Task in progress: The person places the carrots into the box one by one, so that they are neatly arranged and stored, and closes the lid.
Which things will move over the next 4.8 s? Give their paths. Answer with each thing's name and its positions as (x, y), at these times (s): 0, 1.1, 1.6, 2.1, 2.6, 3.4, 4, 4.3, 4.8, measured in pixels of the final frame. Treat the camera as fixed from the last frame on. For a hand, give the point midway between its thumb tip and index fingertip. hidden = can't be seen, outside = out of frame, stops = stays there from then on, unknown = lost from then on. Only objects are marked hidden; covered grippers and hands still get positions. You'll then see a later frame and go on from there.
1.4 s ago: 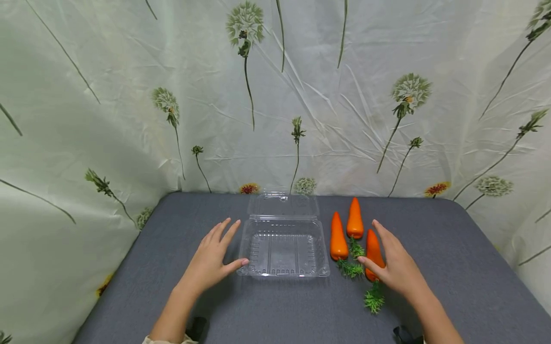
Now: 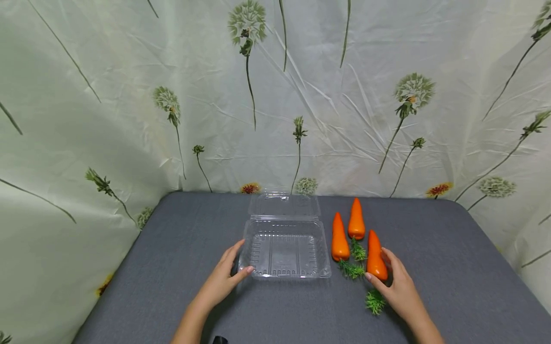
orange carrot with green leaves: (376, 259) (384, 259) (387, 253) (386, 246) (372, 233) (336, 223) (308, 225) (299, 228) (289, 229)
right hand: (374, 263) (385, 263) (390, 258) (392, 253) (381, 240) (350, 228) (322, 227) (312, 229) (301, 229)

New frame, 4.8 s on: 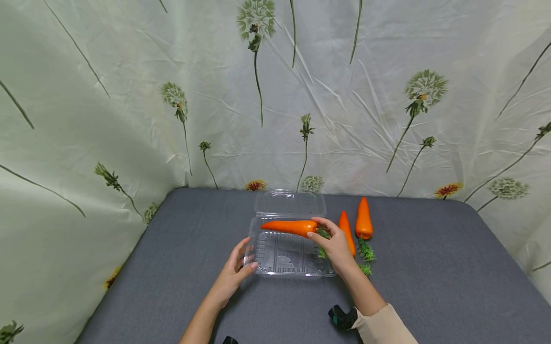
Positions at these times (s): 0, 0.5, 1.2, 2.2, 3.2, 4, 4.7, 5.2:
orange carrot with green leaves: (295, 227) (290, 228) (289, 229) (290, 232) (291, 241) stops
right hand: (307, 227) (301, 227) (301, 228) (302, 233) (306, 222) (345, 214) (363, 219) (366, 224)

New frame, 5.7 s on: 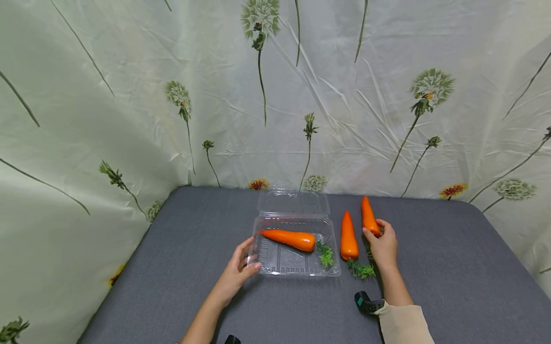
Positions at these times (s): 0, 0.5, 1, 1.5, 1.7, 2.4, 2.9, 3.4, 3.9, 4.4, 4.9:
orange carrot with green leaves: (370, 219) (372, 217) (366, 209) (351, 206) (346, 207) (319, 215) (305, 224) (297, 235) (292, 240) (290, 246) (291, 246)
right hand: (371, 225) (374, 222) (372, 216) (361, 214) (357, 214) (332, 219) (319, 226) (311, 234) (305, 241) (302, 245) (302, 247)

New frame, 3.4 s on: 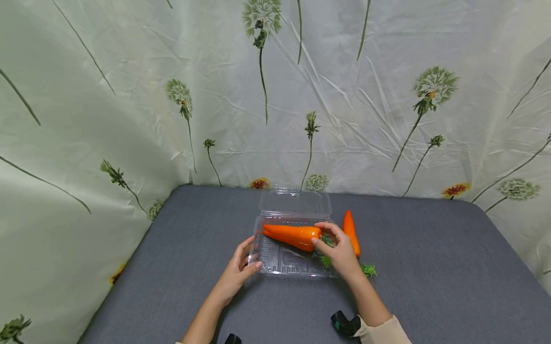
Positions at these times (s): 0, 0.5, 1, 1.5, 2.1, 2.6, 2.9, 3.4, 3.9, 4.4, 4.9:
orange carrot with green leaves: (298, 234) (294, 240) (291, 245) (292, 246) stops
right hand: (312, 233) (306, 241) (303, 245) (303, 247) (305, 248) (304, 243) (308, 237) (320, 229) (340, 228) (352, 235) (353, 239)

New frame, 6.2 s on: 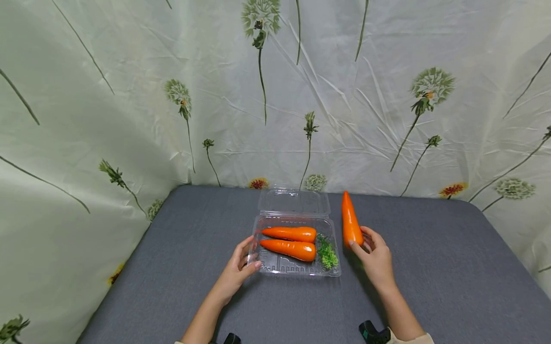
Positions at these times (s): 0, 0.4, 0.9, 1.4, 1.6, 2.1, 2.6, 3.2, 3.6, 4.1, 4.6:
orange carrot with green leaves: (350, 224) (344, 213) (321, 208) (309, 213) (307, 215) (308, 220) (299, 231) (292, 247) (291, 255) (290, 259) (290, 260)
right hand: (354, 236) (348, 228) (326, 223) (315, 228) (314, 231) (316, 234) (308, 243) (303, 256) (302, 261) stops

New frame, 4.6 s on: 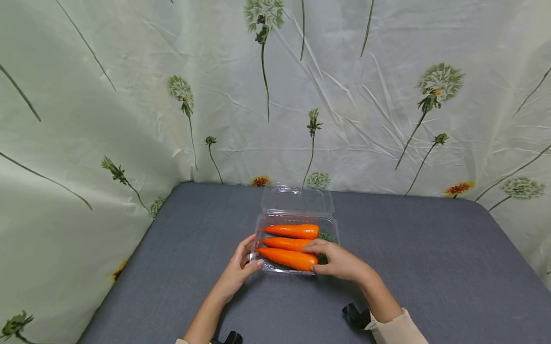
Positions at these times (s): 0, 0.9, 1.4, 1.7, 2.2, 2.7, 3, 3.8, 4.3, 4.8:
left hand: (256, 250) (254, 236) (250, 208) (255, 205) (262, 207) (261, 204) stops
right hand: (303, 261) (327, 222) (341, 205) (336, 203) (331, 207) (331, 203) (333, 201) (338, 207) (343, 242) (334, 253)

